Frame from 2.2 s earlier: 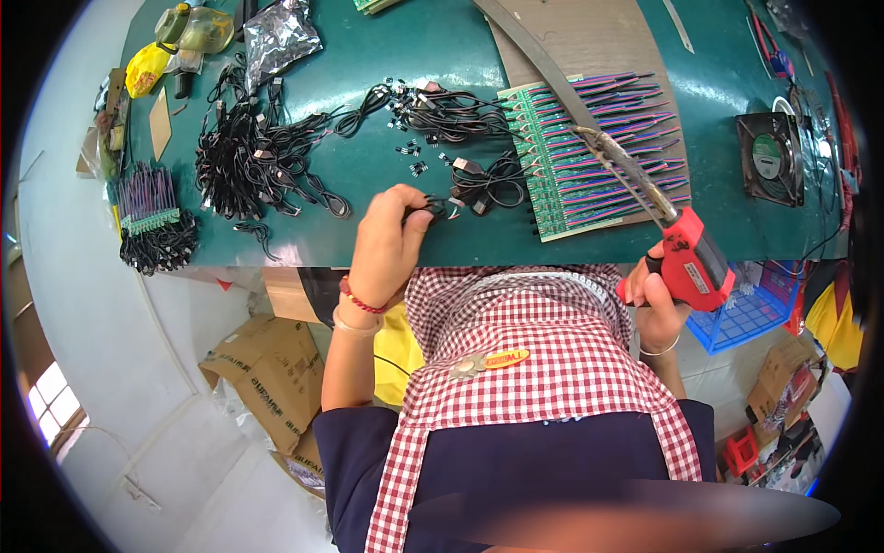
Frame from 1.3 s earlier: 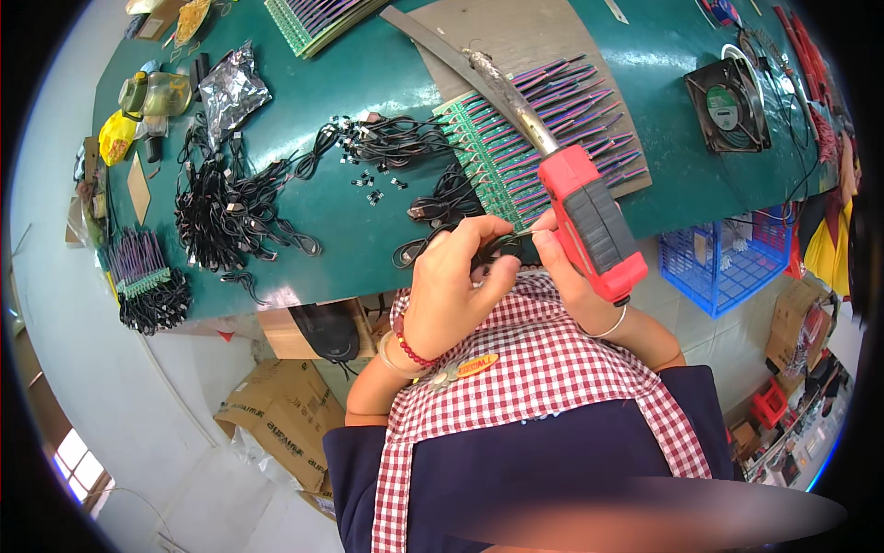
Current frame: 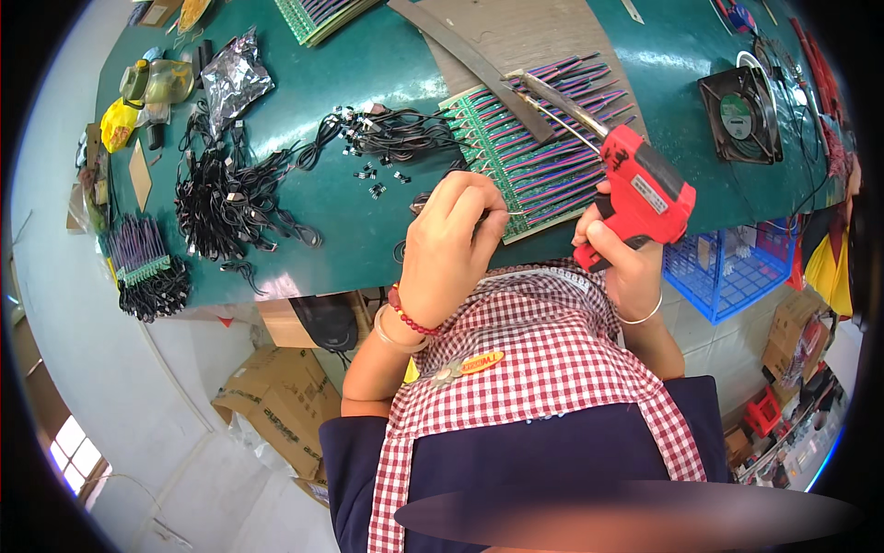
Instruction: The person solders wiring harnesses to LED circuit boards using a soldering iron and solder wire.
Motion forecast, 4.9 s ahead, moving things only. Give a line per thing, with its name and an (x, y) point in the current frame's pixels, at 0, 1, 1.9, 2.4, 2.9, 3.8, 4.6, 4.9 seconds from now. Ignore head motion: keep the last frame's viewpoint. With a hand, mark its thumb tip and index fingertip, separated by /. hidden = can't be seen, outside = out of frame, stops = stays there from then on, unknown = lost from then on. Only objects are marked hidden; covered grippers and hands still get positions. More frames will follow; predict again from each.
red soldering gun: (635, 177) (620, 184) (616, 256) (625, 256) (634, 252) hidden (630, 256) (630, 256)
black coiled USB cable: (402, 250) (460, 184) hidden hidden hidden hidden hidden hidden
left hand: (497, 209)/(495, 207) (489, 203)/(483, 201) (478, 182)/(472, 184) (479, 180)/(473, 182) (485, 186)/(479, 181) (495, 184)/(492, 177) (487, 188)/(482, 187) (486, 185)/(481, 186)
right hand: (590, 226)/(598, 184) (567, 230)/(575, 209) (597, 290)/(599, 273) (603, 291)/(605, 276) (610, 285)/(612, 260) unknown

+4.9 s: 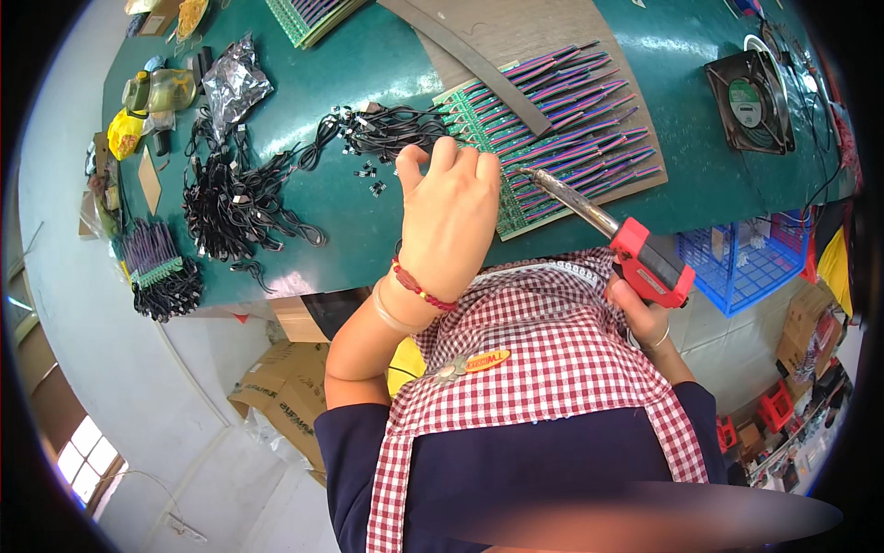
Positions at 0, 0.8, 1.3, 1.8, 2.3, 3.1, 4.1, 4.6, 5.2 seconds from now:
red soldering gun: (638, 250) (631, 251) (624, 252) (643, 254) (671, 247) (659, 243) (653, 249) (625, 255) (619, 259)
right hand: (612, 287)/(615, 265) (608, 291)/(610, 272) (605, 292)/(603, 278) (613, 287)/(616, 260) (636, 276)/(641, 244) (625, 275)/(625, 248) (620, 283)/(621, 273) (604, 291)/(604, 277) (599, 295)/(599, 283)

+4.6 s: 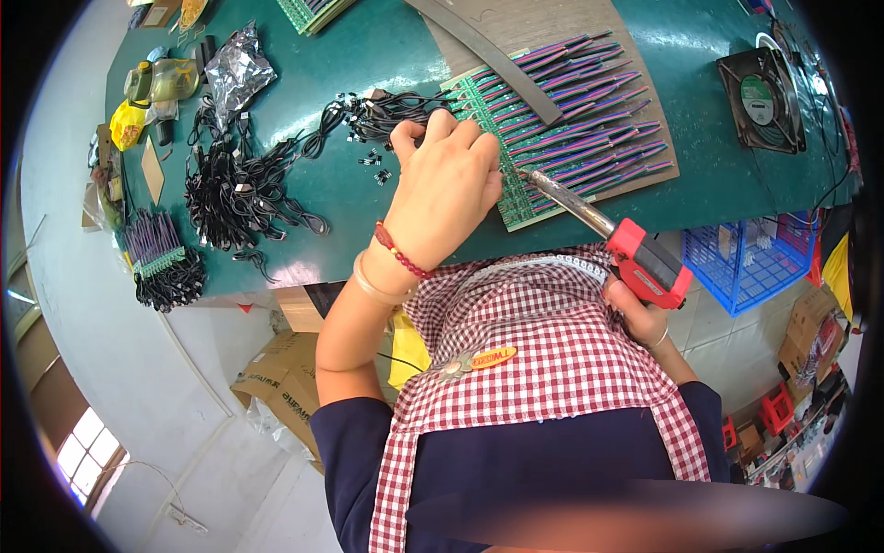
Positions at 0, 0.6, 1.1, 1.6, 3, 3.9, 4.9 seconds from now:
red soldering gun: (634, 250) (628, 254) (629, 257) (638, 258) (615, 200) (673, 184) (642, 253)
black coiled USB cable: hidden hidden hidden hidden (500, 257) hidden (465, 173)
left hand: (487, 167)/(483, 167) (489, 167)/(484, 167) (490, 167)/(485, 167) (490, 164)/(487, 165) (484, 260)/(487, 249) (495, 222)/(492, 216) (488, 184)/(483, 185)
right hand: (612, 287)/(612, 272) (606, 290)/(607, 279) (604, 292)/(608, 277) (608, 294)/(611, 276) (573, 264)/(571, 224) (606, 228)/(623, 185) (616, 291)/(621, 267)

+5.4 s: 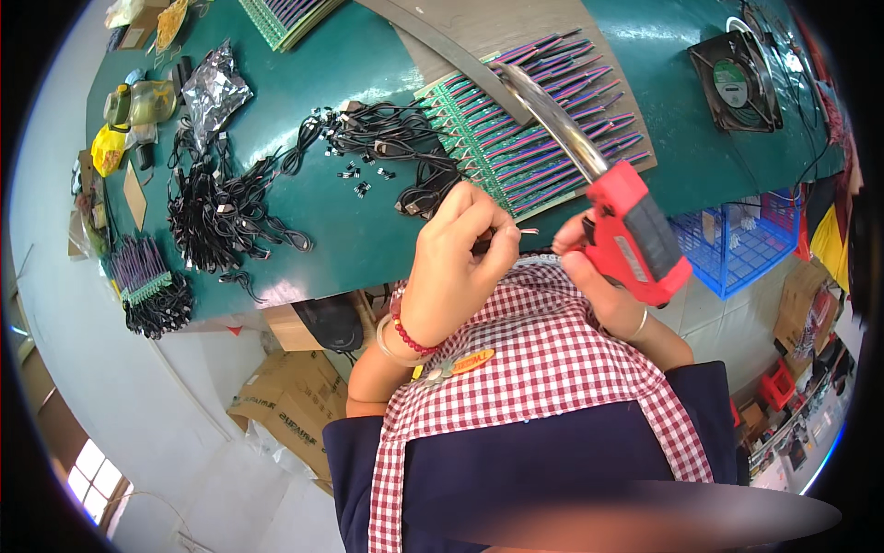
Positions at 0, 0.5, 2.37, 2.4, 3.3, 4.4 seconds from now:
red soldering gun: (626, 218) (614, 209) (635, 245) (635, 244) (672, 242) (682, 237)
black coiled USB cable: (482, 243) (501, 263) (453, 168) (453, 168) (394, 203) (398, 211)
left hand: (507, 231)/(502, 231) (531, 254)/(529, 251) (468, 183)/(461, 185) (468, 184)/(461, 185) (477, 186)/(475, 180) (491, 187)/(481, 177)
right hand: (567, 253)/(571, 219) (556, 255)/(556, 226) (612, 285)/(614, 261) (612, 285)/(614, 261) (640, 274)/(640, 244) (648, 267)/(648, 234)

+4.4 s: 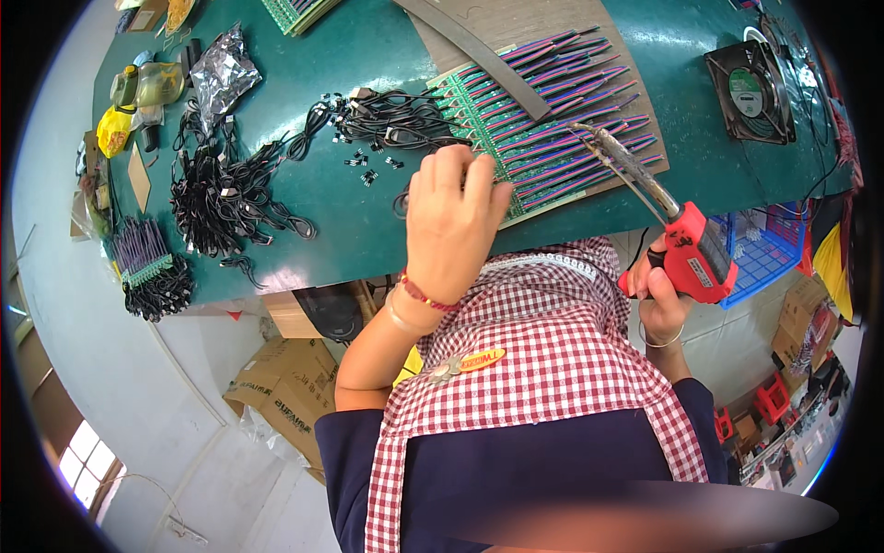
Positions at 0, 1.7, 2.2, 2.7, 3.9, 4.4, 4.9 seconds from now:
red soldering gun: (691, 243) (637, 263) (636, 261) (643, 260) (676, 235) (685, 229) (537, 198)
black coiled USB cable: (403, 203) hidden hidden hidden (429, 198) stops
black coiled USB cable: (290, 221) (290, 221) (290, 221) (290, 221) hidden (357, 209) (395, 217)
left hand: (500, 182)/(491, 171) (481, 175)/(481, 175) (484, 174)/(481, 174) (483, 178)/(482, 176) (311, 219)/(293, 193) (361, 217)/(351, 210) (425, 220)/(407, 199)
right hand: (655, 271)/(656, 238) (609, 296)/(610, 269) (611, 294)/(611, 271) (609, 295)/(608, 277) (637, 265)/(640, 228) (641, 257)/(641, 215) (501, 260)/(508, 206)

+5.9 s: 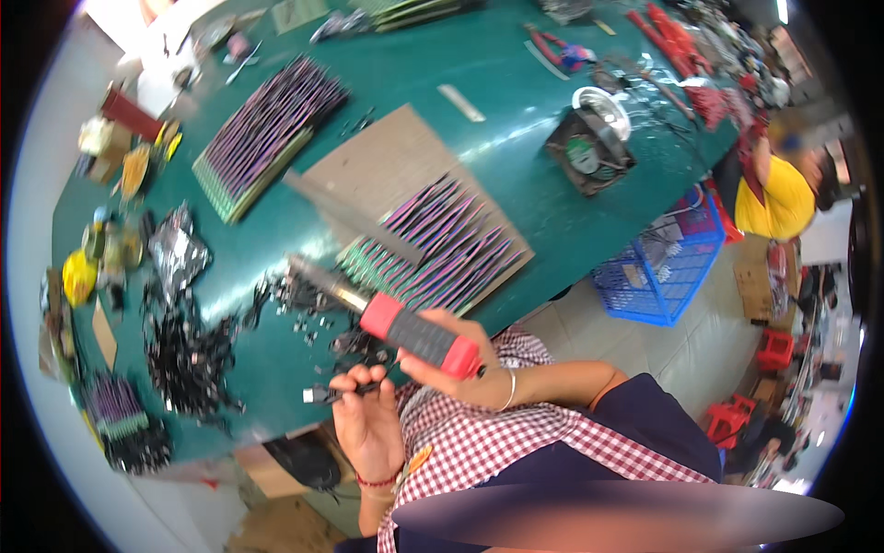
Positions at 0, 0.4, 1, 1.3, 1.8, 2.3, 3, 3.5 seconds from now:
red soldering gun: (405, 328) (400, 353) (469, 263) (453, 291) (444, 289) (457, 289) (520, 296) (538, 332)
black coiled USB cable: (348, 391) (365, 383) (388, 370) (389, 378) (394, 380) (412, 356) (361, 323) hidden
left hand: (346, 398)/(347, 378) (364, 401)/(340, 390) (417, 354)/(413, 355) (422, 356)/(413, 353) (418, 360)/(415, 356) (421, 353)/(415, 350) (394, 327)/(389, 323) (392, 322)/(387, 323)
right hand: (409, 366)/(407, 324) (420, 390)/(405, 342) (443, 324)/(442, 288) (432, 348)/(428, 338) (436, 348)/(432, 339) (436, 346)/(435, 334) (512, 334)/(504, 308) (531, 368)/(525, 346)

